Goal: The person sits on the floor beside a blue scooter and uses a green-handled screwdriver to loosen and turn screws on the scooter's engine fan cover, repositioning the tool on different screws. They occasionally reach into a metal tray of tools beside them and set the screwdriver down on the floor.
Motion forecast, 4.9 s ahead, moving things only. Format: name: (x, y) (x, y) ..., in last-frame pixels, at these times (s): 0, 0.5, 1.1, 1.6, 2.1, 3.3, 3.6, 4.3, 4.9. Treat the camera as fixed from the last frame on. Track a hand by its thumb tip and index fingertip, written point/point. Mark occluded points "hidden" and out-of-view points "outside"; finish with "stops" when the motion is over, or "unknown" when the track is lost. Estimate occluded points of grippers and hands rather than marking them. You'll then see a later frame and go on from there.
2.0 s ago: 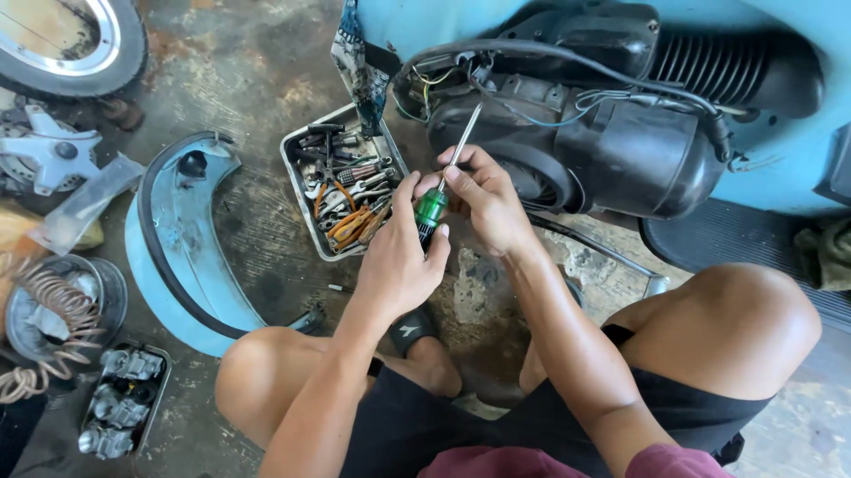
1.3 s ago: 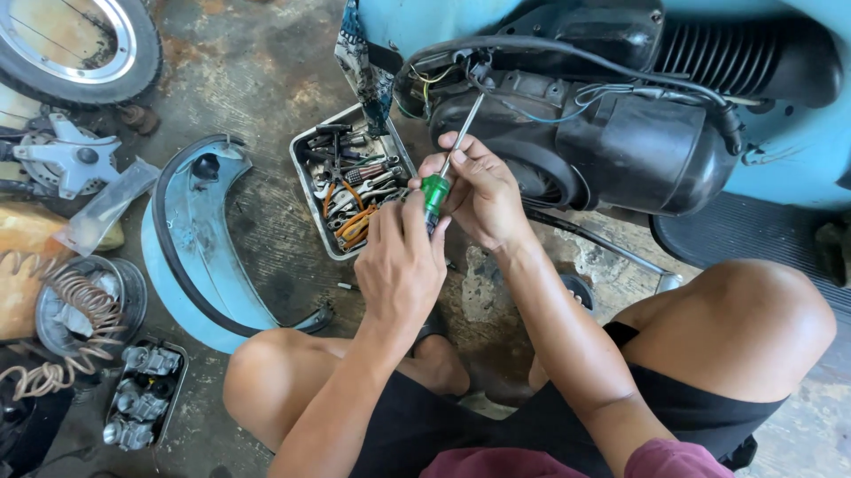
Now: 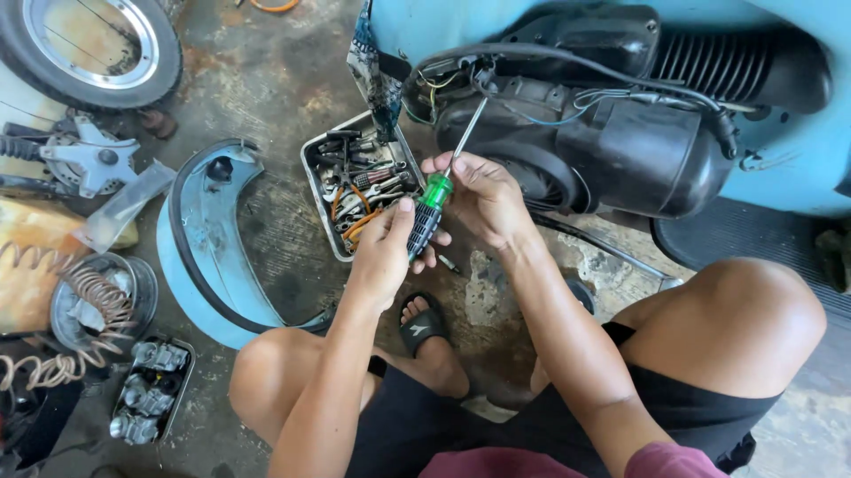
left hand: (408, 199)/(429, 206) (442, 226)/(423, 209) (441, 226)/(429, 210) (443, 228)/(427, 202) (441, 225)/(423, 196) (439, 225)/(424, 202) (444, 229)/(429, 205) (443, 235)/(427, 209) (435, 224)/(438, 220)

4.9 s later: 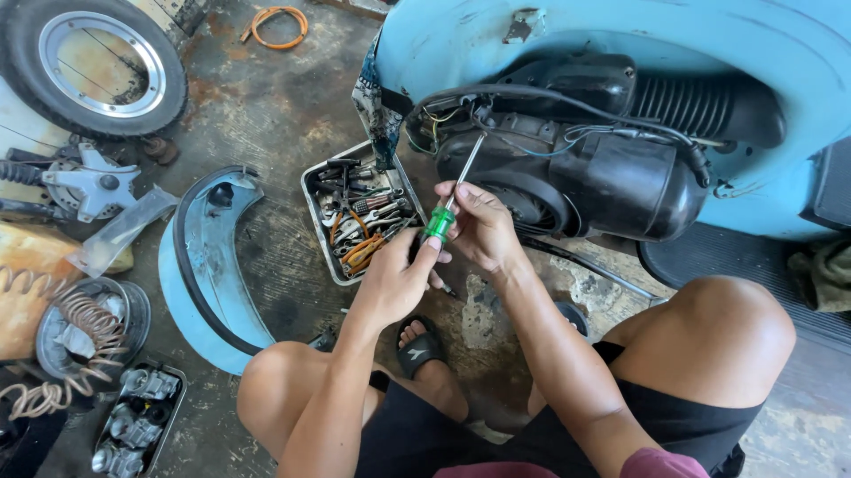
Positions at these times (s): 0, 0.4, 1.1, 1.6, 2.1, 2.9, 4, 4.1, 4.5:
green-handled screwdriver: (443, 216) (441, 214) (444, 218) (447, 220) (454, 239) hidden (538, 308) (538, 310) (518, 314)
left hand: (437, 242)/(440, 240) (434, 240)/(434, 229) (475, 147)/(471, 146) (488, 132)/(475, 132) (466, 145)/(459, 145) (467, 276)/(466, 276) (483, 274)/(479, 279) (481, 276)/(477, 280) (475, 268)/(469, 270)
right hand: (461, 186)/(445, 189) (463, 181)/(445, 189) (462, 184)/(451, 193) (464, 184)/(465, 201) (461, 201)/(466, 227) (524, 279)/(522, 285) (539, 268)/(534, 274) (538, 272)/(533, 277) (518, 289)/(512, 296)

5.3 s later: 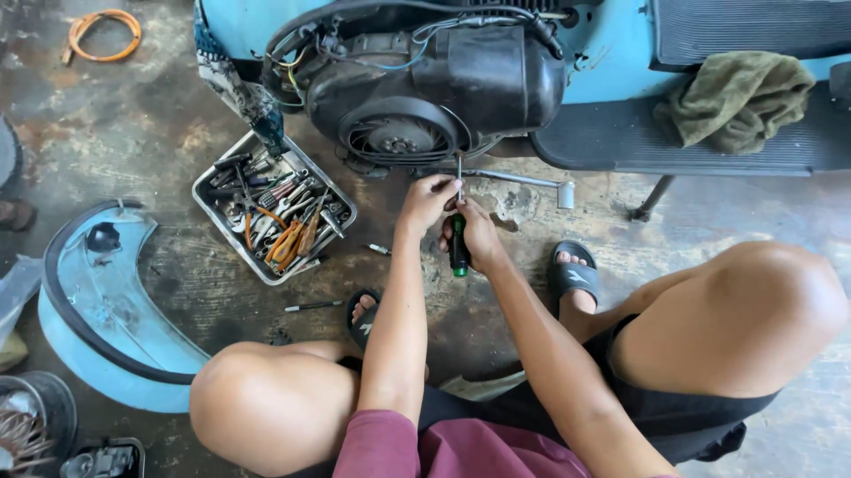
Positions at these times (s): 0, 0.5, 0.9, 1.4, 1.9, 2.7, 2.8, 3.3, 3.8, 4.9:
left hand: (463, 183)/(459, 181) (460, 181)/(457, 178) (456, 176)/(453, 176) (458, 171)/(452, 172) stops

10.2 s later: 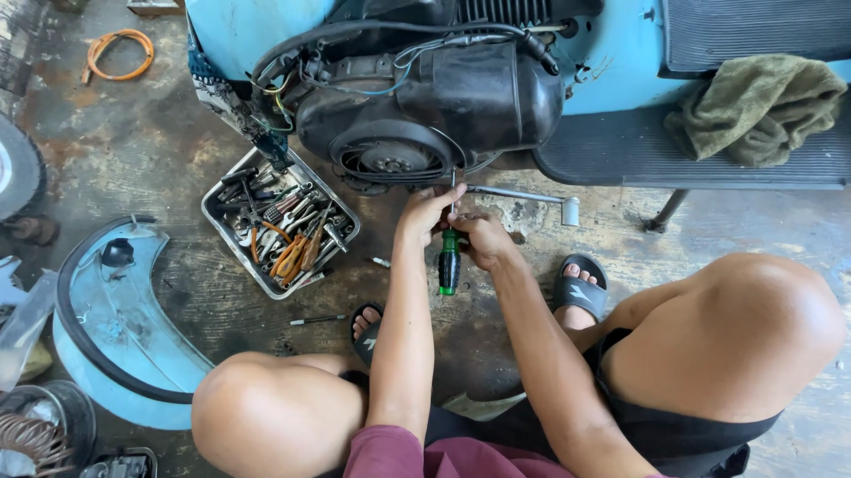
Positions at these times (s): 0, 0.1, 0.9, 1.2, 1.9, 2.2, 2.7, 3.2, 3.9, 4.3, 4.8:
right hand: (447, 215)/(451, 223) (447, 216)/(452, 224) (455, 215)/(456, 218) (452, 216)/(456, 219) (447, 218)/(454, 225) (449, 215)/(457, 224) (447, 219)/(453, 226) (455, 233)/(446, 227) (453, 252)/(454, 251) (448, 254)/(453, 252) (454, 248)/(457, 247)

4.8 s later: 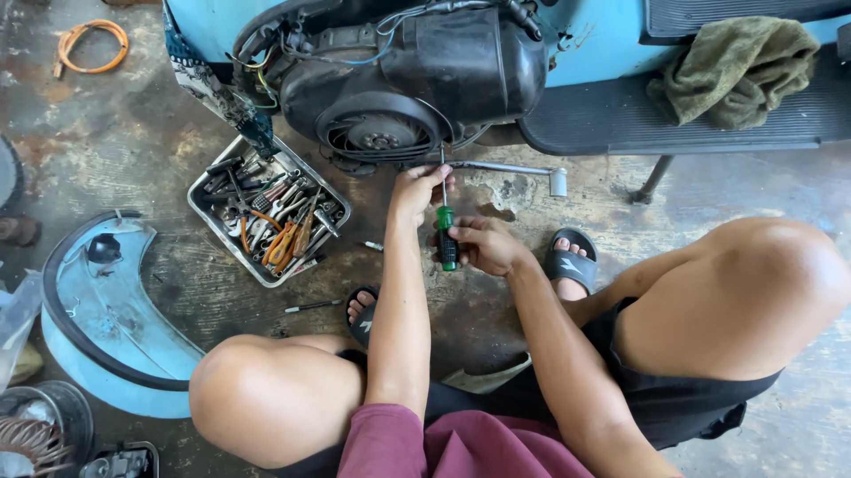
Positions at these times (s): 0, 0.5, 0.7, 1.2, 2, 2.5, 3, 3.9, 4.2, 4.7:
left hand: (448, 166)/(447, 168) (445, 166)/(450, 170) (443, 165)/(450, 169) (449, 170)/(446, 176) (438, 167)/(444, 169) (438, 162)/(433, 158) (434, 163)/(430, 155) (431, 163)/(432, 153) stops
right hand: (444, 227)/(448, 227) (433, 232)/(443, 230) (434, 234)/(443, 232) (438, 227)/(446, 229) (441, 224)/(447, 229) (432, 228)/(440, 230) (438, 225)/(442, 227) (437, 212)/(443, 216) (436, 210)/(440, 210) (442, 200)/(442, 208)

